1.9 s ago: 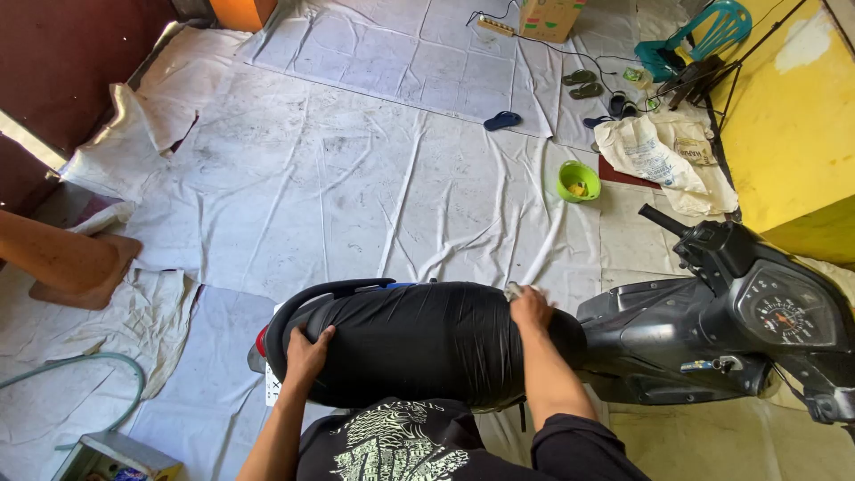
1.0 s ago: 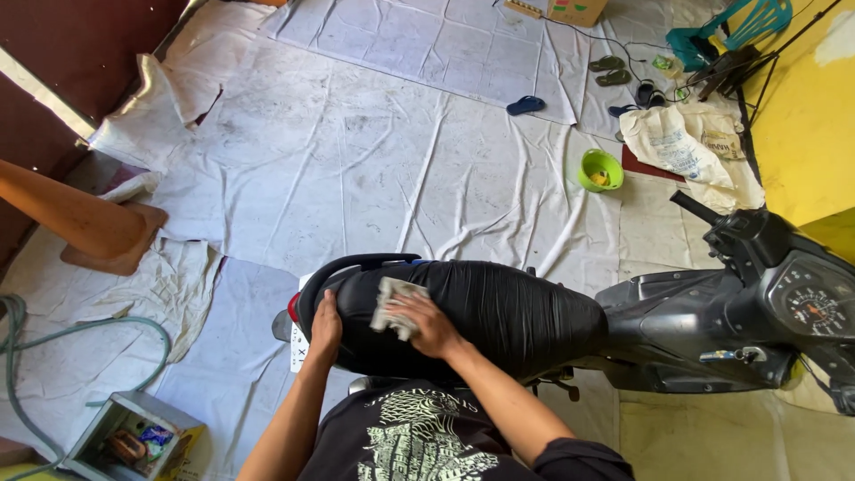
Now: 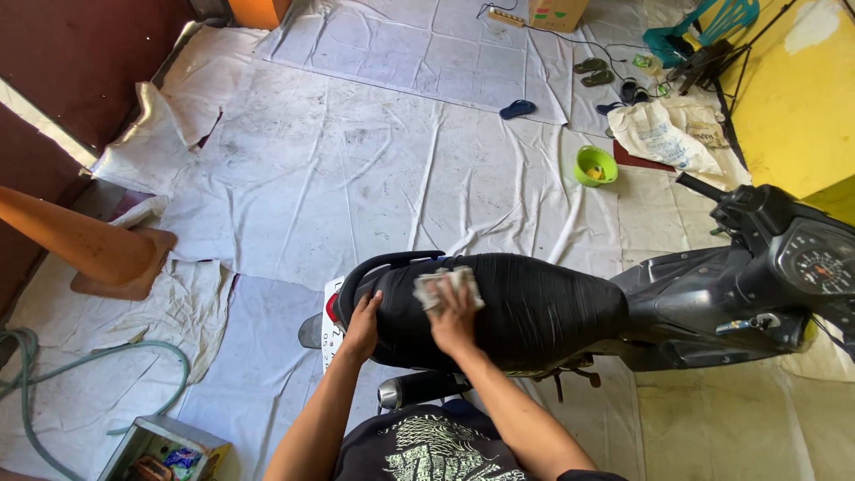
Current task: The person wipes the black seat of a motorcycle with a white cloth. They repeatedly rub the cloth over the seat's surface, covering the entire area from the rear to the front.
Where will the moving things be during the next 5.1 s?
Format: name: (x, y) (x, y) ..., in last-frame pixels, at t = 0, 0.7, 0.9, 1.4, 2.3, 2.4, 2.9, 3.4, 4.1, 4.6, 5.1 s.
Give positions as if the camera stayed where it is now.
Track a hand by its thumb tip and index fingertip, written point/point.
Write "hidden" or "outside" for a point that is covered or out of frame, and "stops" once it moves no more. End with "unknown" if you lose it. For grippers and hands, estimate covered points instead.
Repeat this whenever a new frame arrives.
white cloth: (448, 287) (522, 248) (561, 246) (440, 255) (557, 274) (571, 267) (555, 261) (444, 265) (420, 310) (451, 341) (506, 315)
left hand: (378, 287)/(368, 290) (388, 289)/(361, 285) (384, 289)/(361, 287) (379, 293)/(361, 292) (371, 300)/(354, 301) (369, 300)/(352, 300) (377, 304)/(362, 301) (377, 302)/(363, 300) (374, 280)/(373, 287) (374, 290)/(380, 288) (378, 280)/(374, 284)
right hand: (422, 307)/(423, 281) (540, 245)/(542, 236) (576, 236)/(571, 238) (454, 270)/(447, 259) (574, 284)/(556, 273) (581, 275)/(572, 261) (552, 264)/(554, 265) (450, 277)/(439, 262) (432, 334)/(406, 316) (460, 365)/(439, 343) (508, 315)/(507, 309)

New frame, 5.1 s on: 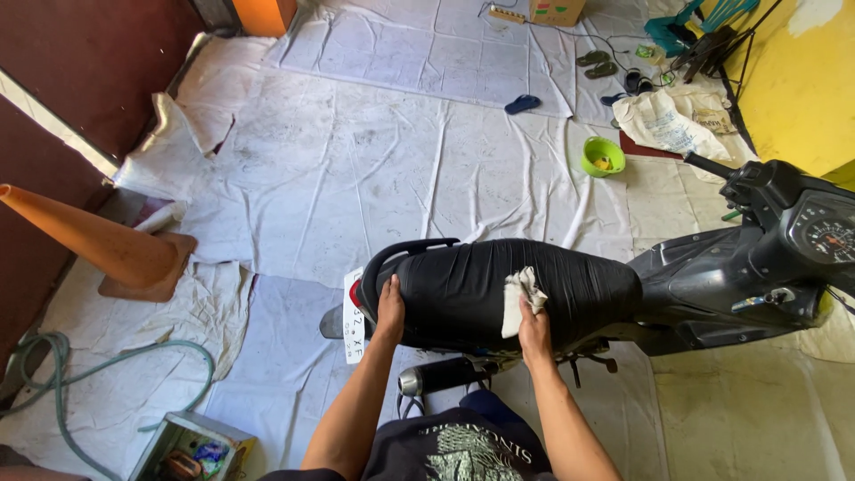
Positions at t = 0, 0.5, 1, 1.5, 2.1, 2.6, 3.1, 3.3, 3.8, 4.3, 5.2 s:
white cloth: (521, 298) (439, 300) (531, 277) (547, 245) (429, 261) (554, 256) (427, 258) (448, 269) (461, 272) (532, 295) (480, 284)
left hand: (394, 270)/(390, 276) (381, 273)/(384, 275) (371, 280)/(372, 282) (369, 286)/(373, 288) (371, 296)/(370, 300) (381, 291)/(370, 290) (392, 286)/(371, 287) (386, 283)/(373, 284) (389, 285)/(381, 280) (396, 286)/(404, 283) (480, 286)/(475, 294)
right hand: (523, 297)/(522, 293) (452, 316)/(420, 299) (533, 287)/(525, 278) (550, 241)/(548, 245) (424, 274)/(417, 264) (554, 262)/(554, 252) (420, 276)/(402, 263) (456, 288)/(435, 275) (457, 284)/(446, 274) (533, 310)/(518, 290) (488, 262)/(482, 262)

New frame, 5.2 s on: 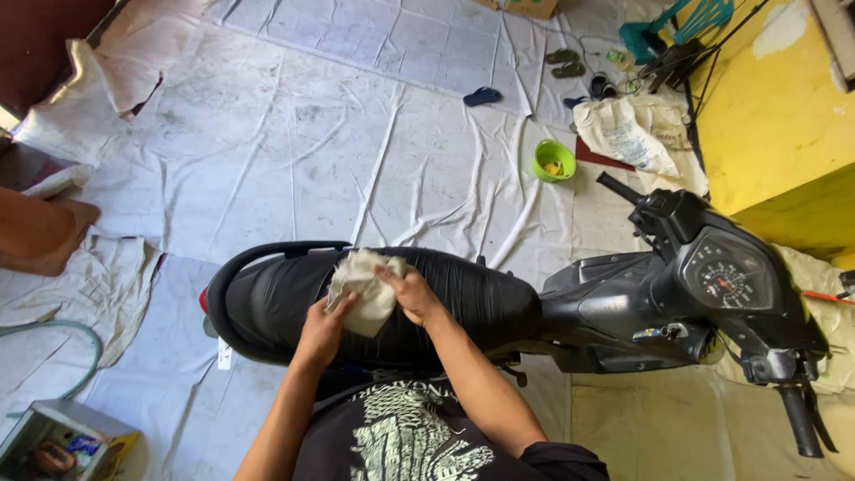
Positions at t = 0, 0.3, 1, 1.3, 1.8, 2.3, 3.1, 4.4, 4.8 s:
white cloth: (363, 290) (329, 288) (276, 271) (335, 292) (238, 228) (376, 288) (276, 263) (392, 296) (275, 252)
left hand: (360, 293)/(358, 299) (230, 286)/(277, 266) (299, 300)/(313, 274) (359, 326)/(370, 312) (247, 230)/(225, 215) (384, 316)/(396, 306) (307, 272)/(298, 273) (368, 288)/(375, 283) (233, 241)/(258, 240)
right hand: (374, 267)/(374, 265) (342, 267)/(347, 256) (382, 272)/(381, 268) (385, 276)/(381, 271) (424, 279)/(414, 276) (432, 286)/(423, 282) stops

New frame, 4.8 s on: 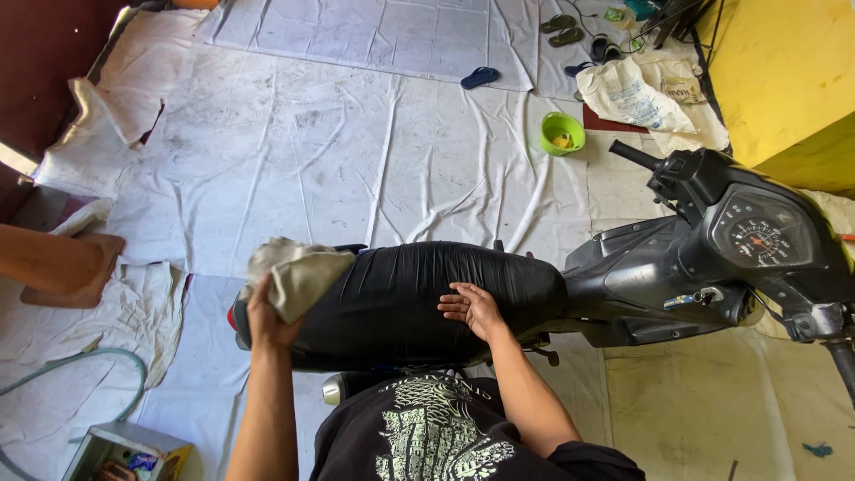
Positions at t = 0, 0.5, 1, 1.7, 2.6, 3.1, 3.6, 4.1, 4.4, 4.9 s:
white cloth: (299, 274) (275, 270) (410, 287) (372, 248) (438, 242) (419, 242) (482, 286) (312, 236) (345, 278) (320, 253)
left hand: (258, 269)/(281, 264) (272, 278)/(273, 274) (414, 320)/(435, 291) (396, 258)/(403, 242) (452, 260)/(456, 238) (408, 247)/(408, 242) (489, 314)/(501, 296) (319, 248)/(313, 232) (364, 297)/(373, 270) (316, 258)/(318, 246)
right hand: (460, 286)/(453, 284) (461, 290)/(453, 288) (460, 291)/(453, 289) (501, 290)/(492, 288) (507, 298)/(495, 295) (506, 302)/(493, 296) (510, 295)/(504, 289) (511, 297)/(504, 291) (511, 299)/(512, 294) (441, 299)/(452, 281)

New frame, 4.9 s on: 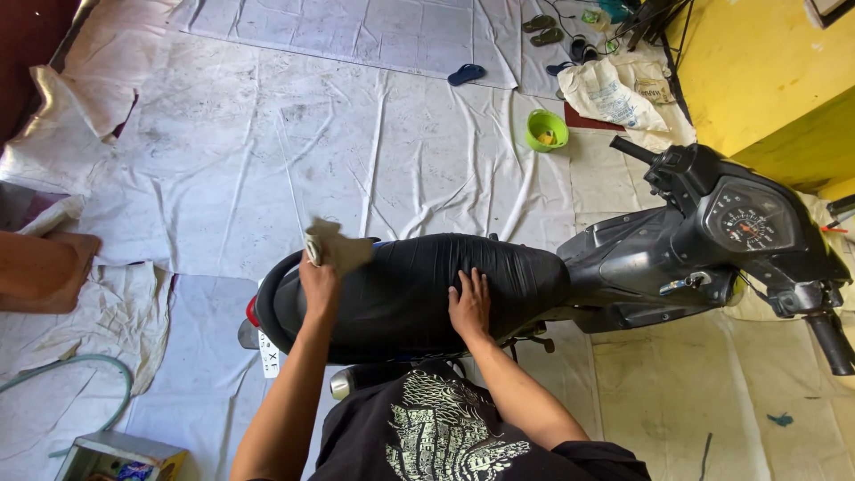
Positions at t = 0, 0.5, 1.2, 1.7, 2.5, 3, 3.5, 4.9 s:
white cloth: (335, 249) (367, 289) (320, 277) (323, 259) (315, 305) (404, 325) (316, 256) (388, 251)
left hand: (332, 254)/(332, 241) (378, 313)/(395, 297) (330, 294)/(342, 269) (307, 267)/(313, 255) (339, 329)/(340, 305) (402, 365)/(411, 348) (314, 271)/(323, 251) (392, 265)/(404, 250)

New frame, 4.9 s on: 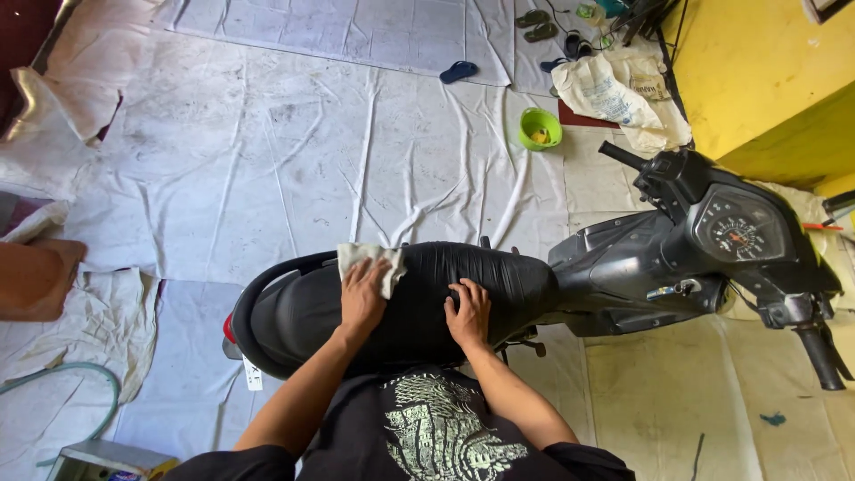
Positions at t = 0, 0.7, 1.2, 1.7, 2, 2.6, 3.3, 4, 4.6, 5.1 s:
white cloth: (371, 266) (441, 267) (313, 242) (467, 294) (418, 285) (477, 257) (364, 287) (416, 249) (440, 276) (412, 261)
left hand: (376, 280)/(389, 263) (443, 287)/(454, 270) (331, 254)/(330, 236) (461, 308)/(476, 294) (405, 294)/(413, 279) (386, 267)/(388, 262) (289, 303)/(281, 290) (285, 303)/(281, 291) (292, 301)/(282, 291) (301, 295)/(280, 289)
right hand: (446, 297)/(448, 284) (479, 276)/(496, 260) (481, 272)/(495, 258) (479, 268)/(492, 256) (473, 266)/(483, 255) (464, 261)/(470, 264) (356, 305)/(357, 281) (396, 254)/(406, 251) (448, 290)/(429, 280) (387, 263)/(396, 250)

